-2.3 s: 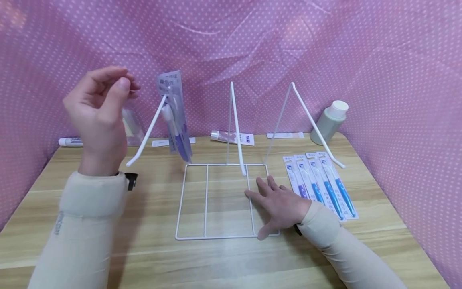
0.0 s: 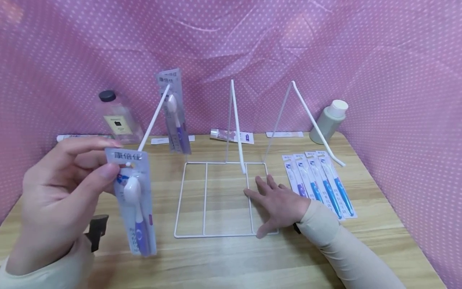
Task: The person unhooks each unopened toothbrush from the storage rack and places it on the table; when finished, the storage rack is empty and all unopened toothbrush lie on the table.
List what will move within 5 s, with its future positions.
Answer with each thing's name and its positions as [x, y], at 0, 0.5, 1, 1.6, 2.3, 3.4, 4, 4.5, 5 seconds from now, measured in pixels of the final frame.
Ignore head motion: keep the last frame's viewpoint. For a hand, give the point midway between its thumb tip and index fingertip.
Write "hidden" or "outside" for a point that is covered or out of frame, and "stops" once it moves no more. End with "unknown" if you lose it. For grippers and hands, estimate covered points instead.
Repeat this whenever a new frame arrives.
packaged purple toothbrush: hidden hidden [106, 192] [136, 180] [152, 189] [156, 200] stops

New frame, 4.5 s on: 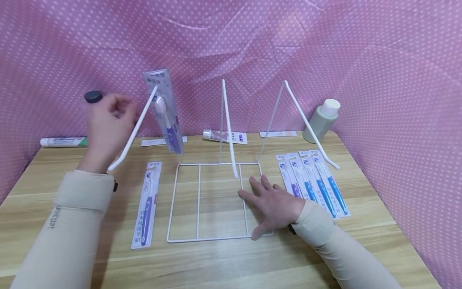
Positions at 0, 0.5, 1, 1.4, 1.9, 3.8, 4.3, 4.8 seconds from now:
packaged purple toothbrush: [165, 115] [165, 115] [166, 117] [164, 119] [163, 128] hidden hidden hidden
left hand: [135, 106] [136, 73] [146, 84] [143, 86] [141, 93] unknown

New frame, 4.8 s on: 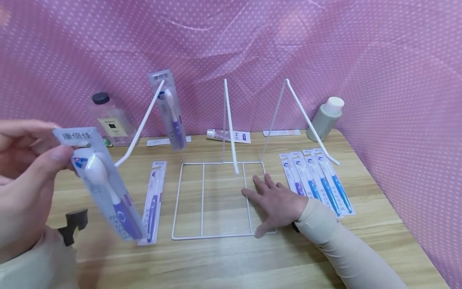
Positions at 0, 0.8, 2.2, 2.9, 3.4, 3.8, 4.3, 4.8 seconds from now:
packaged purple toothbrush: hidden [134, 177] [133, 200] [135, 201] stops
packaged purple toothbrush: [170, 111] [170, 111] [170, 111] [170, 111] [170, 111] [170, 111] [171, 111] [172, 120]

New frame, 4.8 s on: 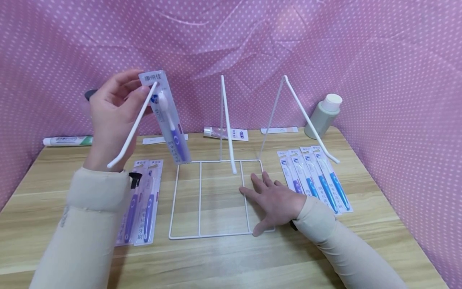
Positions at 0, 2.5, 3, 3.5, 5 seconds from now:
packaged purple toothbrush: [167, 118] [76, 180] [97, 197] [109, 202] [115, 205]
left hand: [145, 81] [58, 126] [99, 152] [113, 159] unknown

